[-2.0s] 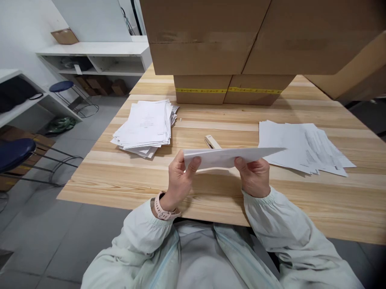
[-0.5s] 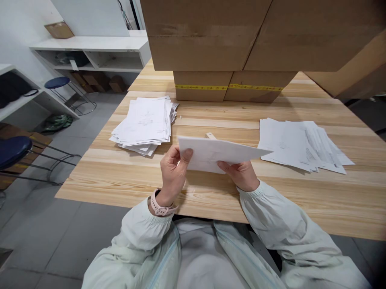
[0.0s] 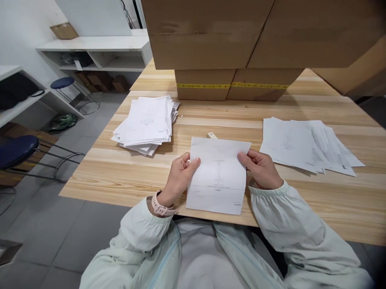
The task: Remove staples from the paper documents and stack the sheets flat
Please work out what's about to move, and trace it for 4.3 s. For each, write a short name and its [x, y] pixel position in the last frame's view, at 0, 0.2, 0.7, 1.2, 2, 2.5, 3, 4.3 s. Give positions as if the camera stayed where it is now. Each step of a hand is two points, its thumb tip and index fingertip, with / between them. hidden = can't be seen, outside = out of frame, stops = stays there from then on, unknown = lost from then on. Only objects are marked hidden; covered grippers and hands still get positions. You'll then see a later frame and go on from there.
cream stapler: [213, 136] [213, 136] [213, 136] [213, 136] [213, 136] [210, 139] stops
set of white printed sheets: [218, 175] [232, 184] [248, 191] [253, 187] [244, 181] [230, 180] [226, 184] [224, 185]
left hand: [203, 159]/[202, 160] [216, 170]/[212, 176] [225, 169]/[218, 164] [229, 176]/[230, 173] [223, 171]/[226, 167] [210, 167]/[212, 164] [209, 168]/[211, 165] [209, 169]/[210, 167]
right hand: [237, 153]/[237, 163] [243, 155]/[241, 161] [255, 162]/[252, 163] [258, 159]/[262, 165] [225, 143]/[216, 137] [207, 138]/[203, 140] [199, 130]/[201, 138] [203, 126]/[201, 120]

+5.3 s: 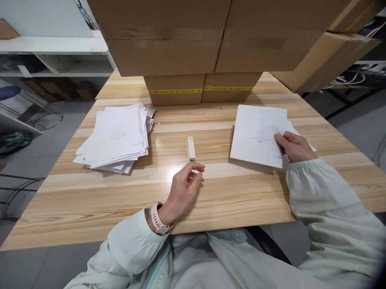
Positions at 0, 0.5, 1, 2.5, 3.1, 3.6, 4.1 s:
set of white printed sheets: [243, 157] [258, 141] stops
set of white printed sheets: [116, 135] [116, 135] [116, 135] [122, 132] [179, 176] [171, 182] [173, 183]
left hand: [203, 174]/[204, 170] [188, 165]/[192, 163] [138, 156]/[131, 141] [132, 151]/[136, 150] [157, 181]/[132, 157] [186, 190]/[179, 180] [185, 187]/[178, 179]

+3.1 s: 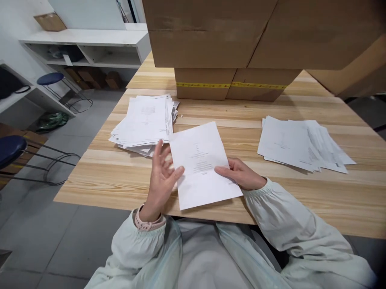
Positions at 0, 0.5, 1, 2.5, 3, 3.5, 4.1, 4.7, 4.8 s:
set of white printed sheets: [202, 165] [196, 169] [197, 169] [203, 169] [208, 171] [205, 177] [209, 180] [214, 178] [211, 183]
left hand: [183, 165]/[162, 141] [208, 178]/[200, 168] [206, 175]/[200, 168] [194, 170]/[194, 166] [193, 171]/[192, 166] [192, 173]/[171, 150] [180, 167]/[183, 163] [180, 165]/[185, 161] [178, 164]/[184, 160]
right hand: [215, 169]/[206, 167] [200, 192]/[204, 158] [199, 198]/[204, 158] [224, 164]/[220, 148] [218, 172]/[222, 152] [235, 155]/[219, 171] [240, 150]/[231, 158] [232, 154]/[229, 165] [227, 159]/[227, 166]

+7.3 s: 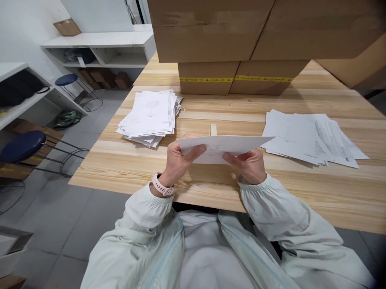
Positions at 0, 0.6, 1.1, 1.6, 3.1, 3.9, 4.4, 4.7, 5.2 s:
cream stapler: [213, 131] [213, 131] [213, 131] [213, 131] [213, 141] [214, 135] stops
set of white printed sheets: [218, 149] [226, 183] [232, 179] [227, 178] [225, 180] [258, 178] [281, 147] [289, 136] [289, 136]
left hand: [208, 146]/[201, 148] [213, 159]/[207, 150] [212, 160]/[209, 155] [212, 159]/[212, 157] [211, 159]/[209, 157] [232, 170]/[232, 171] [214, 150]/[212, 144] [165, 130]/[164, 124] [164, 133]/[159, 119]
right hand: [221, 155]/[223, 149] [237, 170]/[245, 190] [242, 164]/[250, 183] [264, 138]/[265, 149] [200, 120]/[199, 114] [276, 174]/[270, 175] unknown

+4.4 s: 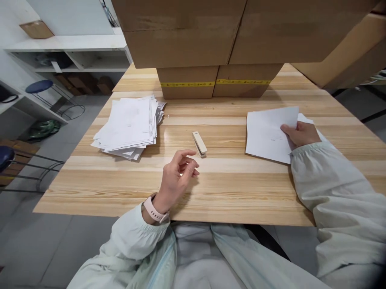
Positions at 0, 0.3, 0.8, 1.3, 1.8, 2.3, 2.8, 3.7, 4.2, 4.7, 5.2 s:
set of white printed sheets: [265, 150] [272, 137] stops
set of white printed sheets: [129, 122] [129, 122] [129, 122] [129, 122] [131, 119] [130, 120] [129, 120] [145, 133] [207, 162] [229, 163] [219, 161]
left hand: [195, 163]/[194, 155] [144, 143]/[142, 136] [145, 144]/[138, 130] [143, 141]/[139, 132] [120, 133]/[110, 117] [144, 144]/[140, 132] [139, 141]/[139, 132] [153, 159]/[160, 157] [162, 169]/[159, 148] [209, 189]/[181, 155] [190, 170]/[177, 170]

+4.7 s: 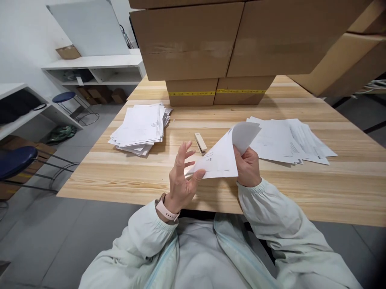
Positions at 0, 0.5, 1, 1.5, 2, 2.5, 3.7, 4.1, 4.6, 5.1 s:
set of white printed sheets: [223, 153] [216, 155] [215, 158] [214, 153] [216, 151] [217, 157] [227, 191] [228, 182] [231, 179] [232, 177]
left hand: [205, 171]/[183, 142] [190, 158]/[180, 158] [194, 171]/[195, 172] [193, 163]/[197, 159] [195, 159]/[193, 156] [195, 161]/[175, 136] [213, 180]/[212, 174] [215, 176]/[215, 169] [215, 174]/[215, 170] [215, 171]/[215, 166]
right hand: [230, 148]/[226, 147] [230, 153]/[224, 149] [231, 155]/[225, 150] [222, 159]/[224, 147] [225, 156]/[222, 152] [223, 160]/[221, 157] [228, 165]/[226, 158] [229, 157]/[227, 151] [229, 156]/[228, 150] [230, 154]/[229, 151]

